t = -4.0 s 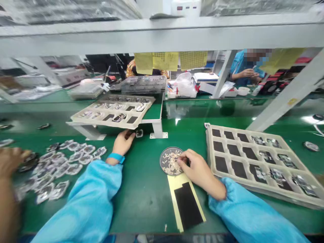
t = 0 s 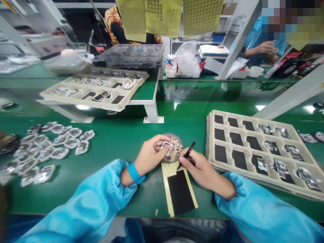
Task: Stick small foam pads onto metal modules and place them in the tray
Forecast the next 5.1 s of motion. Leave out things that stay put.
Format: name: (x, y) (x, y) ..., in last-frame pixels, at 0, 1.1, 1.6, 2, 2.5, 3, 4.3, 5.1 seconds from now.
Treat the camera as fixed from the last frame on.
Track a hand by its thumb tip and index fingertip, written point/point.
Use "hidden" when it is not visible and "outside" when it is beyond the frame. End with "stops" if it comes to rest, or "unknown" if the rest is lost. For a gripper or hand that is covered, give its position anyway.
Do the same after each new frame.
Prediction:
black tweezers: (187, 155) (188, 158) (187, 159) (190, 156) (196, 151) (196, 152) (198, 158) (200, 155)
purple-rimmed metal module housing: (167, 148) (165, 153) (166, 153) (166, 153) (165, 153) (166, 153) (167, 153) (172, 159)
left hand: (173, 147)/(171, 143) (172, 149)/(171, 145) (173, 150)/(172, 145) (173, 149)/(172, 145) (174, 148)/(171, 144) (173, 148)/(171, 145) (173, 153)/(173, 146) (176, 158)/(180, 147)
right hand: (181, 158)/(179, 161) (180, 165)/(179, 163) (180, 164)/(179, 164) (181, 162)/(180, 162) (184, 153)/(183, 151) (184, 153)/(183, 150) (183, 159)/(181, 154) (186, 157)/(186, 153)

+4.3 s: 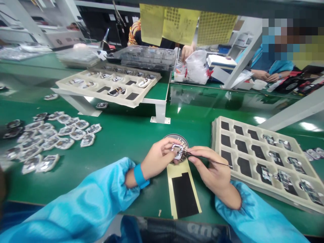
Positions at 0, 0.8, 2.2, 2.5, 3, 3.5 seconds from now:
black tweezers: (208, 159) (209, 156) (212, 157) (208, 157) (207, 159) (239, 164)
purple-rimmed metal module housing: (177, 151) (182, 157) (178, 151) (178, 153) (176, 150) (174, 146)
left hand: (182, 152)/(181, 146) (185, 157)/(187, 148) (182, 147)/(181, 142) (182, 147)/(182, 142) (180, 143)/(180, 140) (183, 150)/(175, 136)
right hand: (191, 159)/(191, 153) (195, 157)/(195, 153) (197, 158)/(196, 153) (195, 159)/(195, 153) (196, 163)/(194, 159) (242, 155)/(225, 168)

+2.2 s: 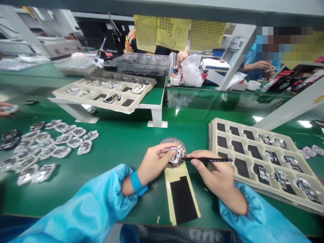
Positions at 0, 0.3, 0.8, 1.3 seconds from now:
black tweezers: (208, 159) (204, 159) (204, 162) (233, 166)
purple-rimmed metal module housing: (175, 155) (175, 156) (173, 154) (171, 149)
left hand: (179, 151)/(178, 145) (178, 150)/(178, 145) (176, 147)/(177, 144) (179, 153)/(172, 139)
right hand: (193, 161)/(192, 157) (191, 162)/(191, 156) (193, 166)/(190, 163) (236, 157)/(221, 170)

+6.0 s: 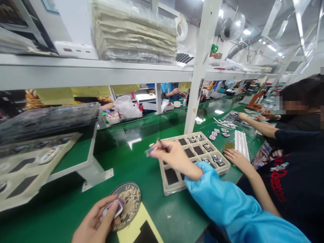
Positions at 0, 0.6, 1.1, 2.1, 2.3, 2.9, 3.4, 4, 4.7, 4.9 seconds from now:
black tweezers: (163, 145) (138, 195) (136, 195) (137, 192) (137, 192) (135, 197) (134, 198) (136, 194) (130, 208) (134, 209)
purple-rimmed metal module housing: (113, 209) (112, 217) (116, 211) (119, 210) (118, 211) (121, 214) (120, 214) (118, 215) (116, 217) (116, 219)
small circuit board module: (151, 151) (119, 216) (119, 211) (120, 210) (120, 211) (121, 213) (120, 213) (118, 215) (117, 219) (117, 220)
left hand: (118, 202)/(115, 197) (103, 207)/(119, 202) (108, 212)/(119, 197) (122, 214)/(121, 197) (122, 216)/(122, 197) (122, 216)/(125, 201) (122, 213)/(124, 206) (118, 216)/(122, 205) (120, 218)/(125, 204) (120, 219)/(125, 204)
right hand: (153, 152)/(152, 150) (120, 214)/(132, 212) (118, 212)/(130, 212) (121, 209)/(133, 209) (121, 208)/(133, 211) (121, 212)/(127, 208) (119, 214)/(124, 210) (126, 201)/(126, 199) (129, 212)/(124, 209) (128, 212)/(122, 210)

